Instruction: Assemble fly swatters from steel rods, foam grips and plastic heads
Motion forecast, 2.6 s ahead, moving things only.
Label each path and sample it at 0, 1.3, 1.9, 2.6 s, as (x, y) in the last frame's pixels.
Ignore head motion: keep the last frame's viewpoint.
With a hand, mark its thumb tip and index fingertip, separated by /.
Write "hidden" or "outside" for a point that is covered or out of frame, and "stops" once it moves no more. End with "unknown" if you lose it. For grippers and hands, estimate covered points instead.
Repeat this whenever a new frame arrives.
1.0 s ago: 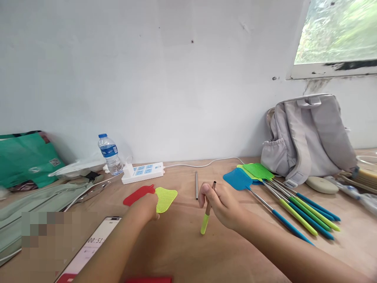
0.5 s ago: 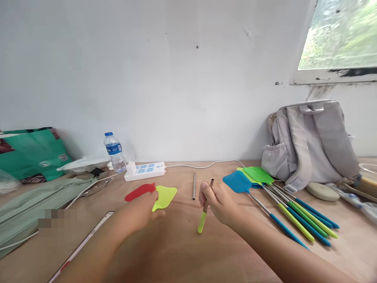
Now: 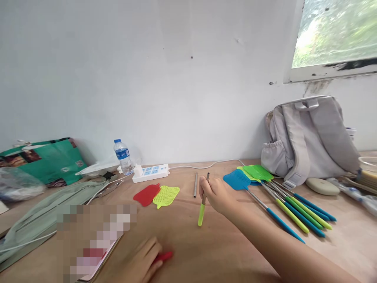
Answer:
yellow-green plastic swatter head: (166, 196) (155, 182) (167, 197) (166, 177)
red foam grip: (160, 258) (173, 242) hidden hidden
left hand: (160, 260)/(163, 260) (147, 196)/(147, 204) (165, 214)/(168, 222) (173, 187)/(173, 191)
right hand: (200, 179)/(203, 199) (206, 179)/(208, 195) (208, 179)/(210, 195) (200, 185)/(199, 201)

